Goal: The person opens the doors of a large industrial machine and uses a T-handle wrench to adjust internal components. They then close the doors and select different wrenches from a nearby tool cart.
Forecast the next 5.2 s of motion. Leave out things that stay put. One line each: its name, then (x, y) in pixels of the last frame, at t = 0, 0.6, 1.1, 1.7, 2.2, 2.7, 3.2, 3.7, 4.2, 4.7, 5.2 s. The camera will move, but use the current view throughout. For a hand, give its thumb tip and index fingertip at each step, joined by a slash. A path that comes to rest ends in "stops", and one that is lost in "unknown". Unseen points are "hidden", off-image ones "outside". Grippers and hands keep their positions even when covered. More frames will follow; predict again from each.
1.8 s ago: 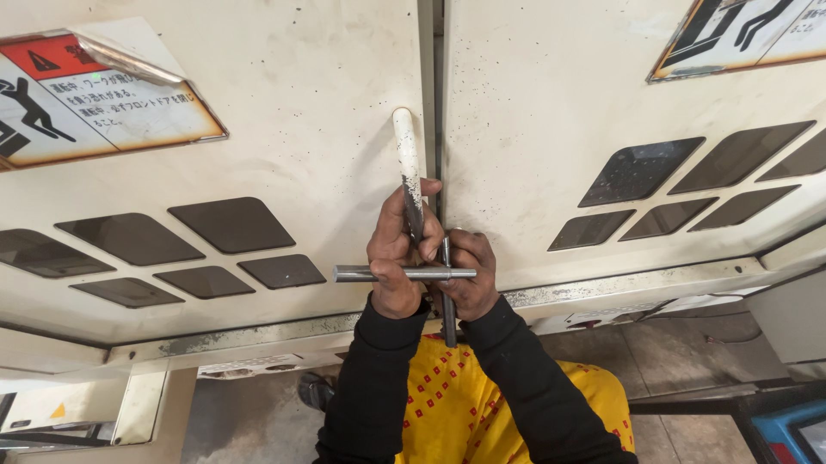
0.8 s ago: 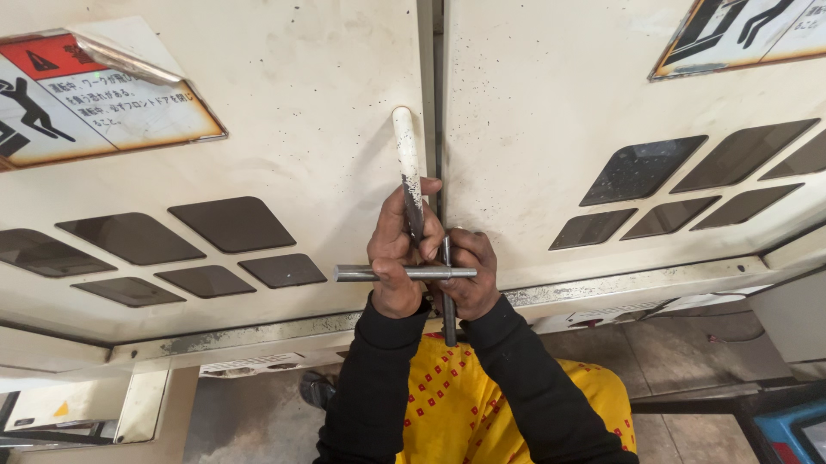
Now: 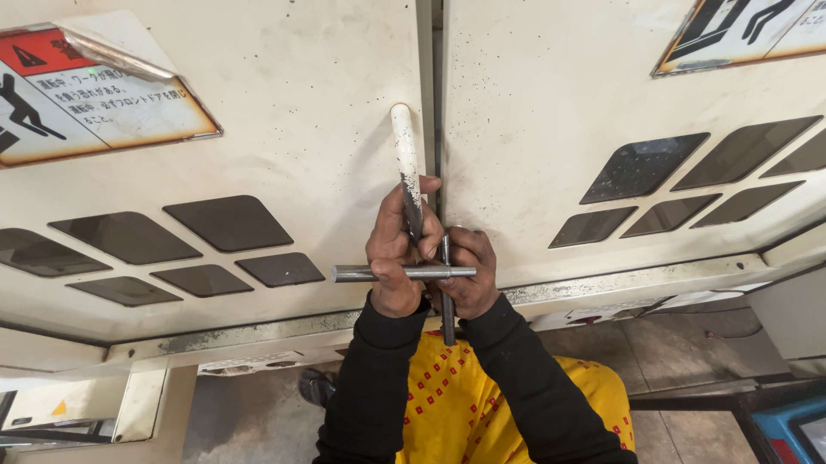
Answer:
stepped steel shaft: (405, 272) (406, 272) (406, 272) (396, 272) (392, 272) (390, 273) (381, 271) stops
left hand: (368, 272)/(428, 182) (368, 271)/(429, 184) (369, 271)/(431, 182) (356, 250)/(442, 189) (351, 248)/(442, 191) (347, 246)/(439, 193) (337, 248)/(423, 192) (335, 260)/(412, 189) (340, 260)/(413, 188) stops

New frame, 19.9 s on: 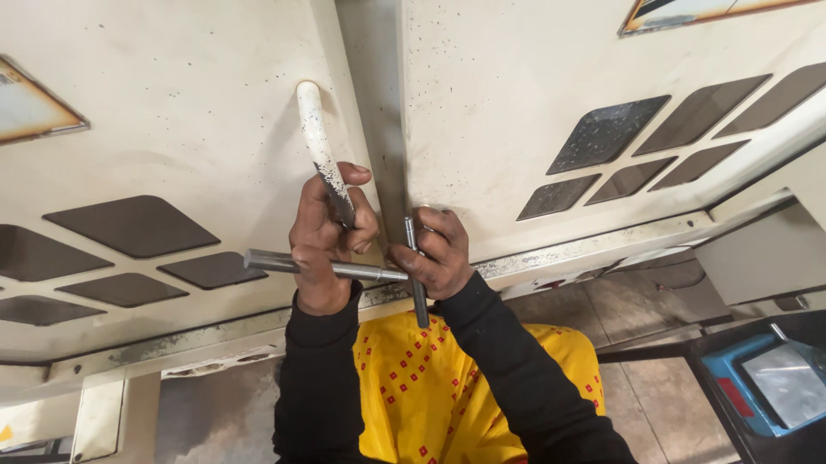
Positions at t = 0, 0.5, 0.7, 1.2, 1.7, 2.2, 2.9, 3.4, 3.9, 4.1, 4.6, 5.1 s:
cream sliding machine door with handle: (121, 166) (42, 181) outside outside outside outside outside outside outside outside outside outside
stepped steel shaft: (327, 267) (275, 280) (238, 295) (159, 311) (137, 313) (138, 313) (136, 316) (138, 311) (135, 316) (131, 318) (126, 320) (131, 313)
left hand: (289, 257)/(360, 176) (238, 265)/(299, 190) (201, 275)/(246, 195) (114, 287)/(144, 211) (88, 285)/(118, 221) (90, 284)/(117, 221) (86, 291)/(119, 224) (86, 292)/(129, 223) (82, 300)/(129, 226) (79, 304)/(128, 227) (73, 308)/(130, 226) (87, 297)/(141, 222)
right hand: (382, 252)/(390, 247) (387, 248)/(388, 250) (383, 249)/(383, 253) stops

